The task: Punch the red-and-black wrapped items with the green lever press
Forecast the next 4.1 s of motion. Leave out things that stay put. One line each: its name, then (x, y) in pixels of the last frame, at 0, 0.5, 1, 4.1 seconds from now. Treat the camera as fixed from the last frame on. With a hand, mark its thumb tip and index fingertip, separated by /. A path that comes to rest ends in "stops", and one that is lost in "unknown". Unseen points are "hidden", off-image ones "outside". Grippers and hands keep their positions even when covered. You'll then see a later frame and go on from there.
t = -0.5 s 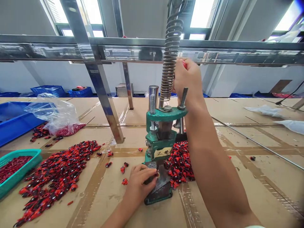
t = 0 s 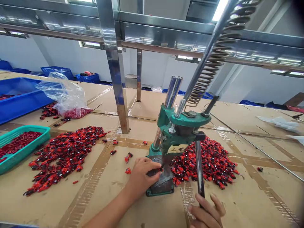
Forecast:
metal press lever with red knob: (200, 174) (231, 112) (217, 93) (197, 103)
red-and-black wrapped item: (161, 169) (157, 173) (138, 163) (138, 163)
left hand: (159, 174)/(161, 169) (155, 177)/(156, 175) (94, 144)/(97, 141) (97, 151)/(98, 151)
right hand: (198, 222)/(194, 227) (299, 1)/(252, 51) (242, 17)/(225, 49) (193, 56)/(188, 67)

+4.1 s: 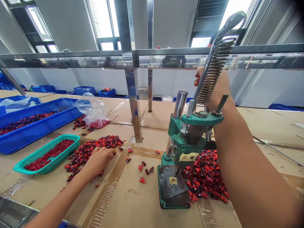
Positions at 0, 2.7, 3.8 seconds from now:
metal press lever with red knob: (207, 111) (231, 115) (220, 106)
left hand: (116, 155)/(117, 155) (174, 187)/(177, 184) (103, 159)/(104, 161)
right hand: (198, 70)/(195, 79) (266, 56)/(258, 70) (230, 58)/(229, 63)

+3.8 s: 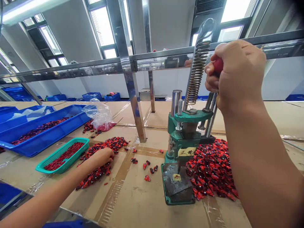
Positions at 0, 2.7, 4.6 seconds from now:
metal press lever with red knob: (212, 103) hidden (217, 111)
left hand: (110, 160)/(110, 161) (128, 156)/(129, 155) (172, 177)/(171, 173)

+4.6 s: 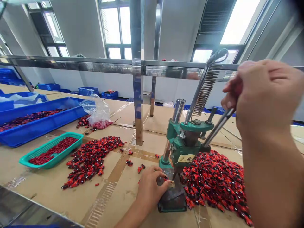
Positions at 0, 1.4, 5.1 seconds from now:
metal press lever with red knob: (220, 124) (211, 113) (205, 112)
red-and-black wrapped item: hidden (135, 144) (171, 181)
left hand: (167, 182)/(166, 178) (138, 147)/(140, 146) (175, 185)/(172, 179)
right hand: (239, 75)/(222, 90) (217, 73)/(216, 85) (200, 79)/(202, 84)

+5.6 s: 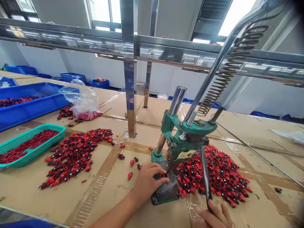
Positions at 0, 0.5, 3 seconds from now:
metal press lever with red knob: (218, 107) (243, 115) (229, 113)
left hand: (169, 180)/(166, 174) (166, 185)/(165, 181) (166, 177)/(166, 173)

